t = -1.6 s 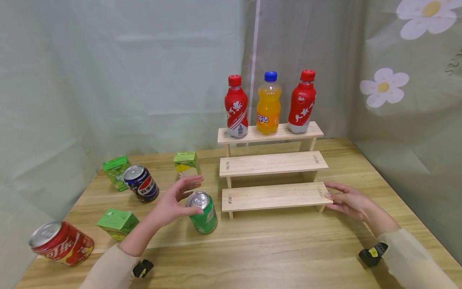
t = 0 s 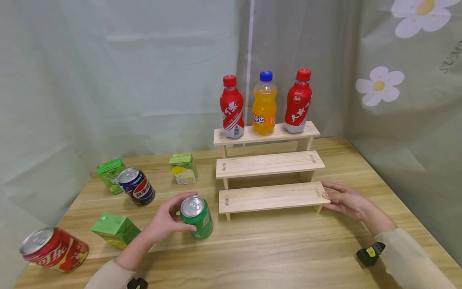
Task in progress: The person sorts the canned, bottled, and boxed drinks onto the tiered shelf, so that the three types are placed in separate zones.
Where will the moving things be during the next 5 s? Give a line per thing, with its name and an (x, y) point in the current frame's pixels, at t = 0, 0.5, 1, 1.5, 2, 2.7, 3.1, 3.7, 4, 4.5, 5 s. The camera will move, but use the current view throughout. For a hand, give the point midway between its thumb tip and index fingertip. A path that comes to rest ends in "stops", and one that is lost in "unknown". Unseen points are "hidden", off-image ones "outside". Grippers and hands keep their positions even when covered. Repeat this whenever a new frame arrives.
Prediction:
green soda can: (197, 218) (195, 209) (210, 197) (229, 176) (245, 169) (271, 156) (279, 152) (294, 152) (299, 149) (305, 145) (305, 145)
left hand: (187, 210) (186, 202) (202, 189) (222, 166) (240, 157) (267, 144) (276, 141) (290, 139) (294, 137) (299, 135) (300, 135)

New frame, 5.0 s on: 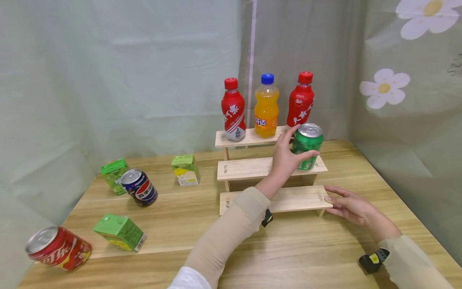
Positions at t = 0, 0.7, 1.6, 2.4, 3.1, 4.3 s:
left hand: (302, 138) (290, 141) (239, 164) (181, 181) (133, 176) (126, 173)

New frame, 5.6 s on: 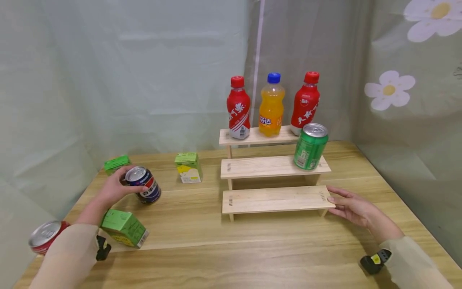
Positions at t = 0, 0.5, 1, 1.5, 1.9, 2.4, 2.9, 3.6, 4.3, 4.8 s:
blue Pepsi can: (144, 185) (144, 185) (143, 179) (143, 178) (151, 179) (168, 178) (187, 173) (224, 161) (254, 159) (264, 155)
left hand: (132, 176) (133, 177) (131, 170) (130, 169) (140, 168) (156, 168) (177, 162) (217, 149) (250, 148) (260, 143)

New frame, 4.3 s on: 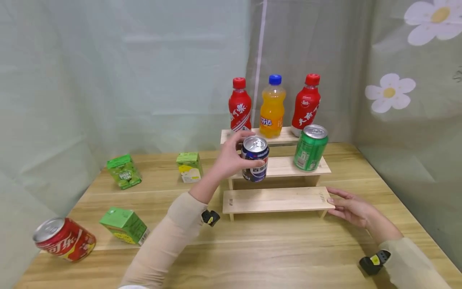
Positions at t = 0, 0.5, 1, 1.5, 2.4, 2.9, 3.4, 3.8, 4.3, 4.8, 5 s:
blue Pepsi can: (255, 159) (265, 156) (274, 152) (279, 151) stops
left hand: (251, 148) (261, 143) (270, 139) (274, 137) (273, 138) (266, 141) (252, 154) (238, 164) (214, 184) (185, 197) (162, 194)

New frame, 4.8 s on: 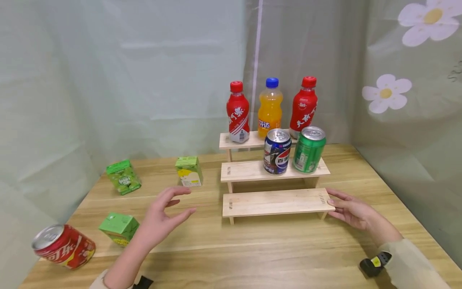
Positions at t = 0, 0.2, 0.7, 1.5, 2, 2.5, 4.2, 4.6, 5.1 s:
red cola can: (64, 246) (64, 246) (64, 246) (64, 246) (64, 246) (58, 248) (55, 243) (50, 237) (53, 230)
left hand: (184, 201) (161, 198) (87, 198) (35, 223) (37, 236) (46, 239) (41, 235) (41, 223) (46, 208)

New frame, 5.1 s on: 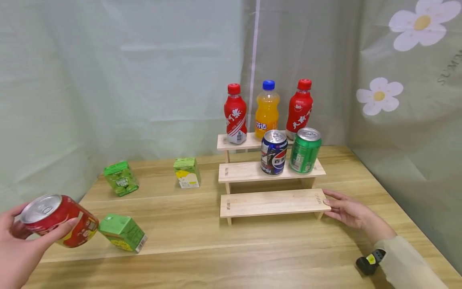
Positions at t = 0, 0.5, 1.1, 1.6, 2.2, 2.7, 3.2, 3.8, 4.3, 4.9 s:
red cola can: (61, 221) (83, 200) (126, 177) (156, 167) (185, 161) (208, 158) (226, 156) (235, 156) (240, 156) (240, 156)
left hand: (44, 209) (68, 192) (110, 169) (141, 156) (174, 150) (200, 148) (217, 146) (228, 145) (233, 147) (220, 160)

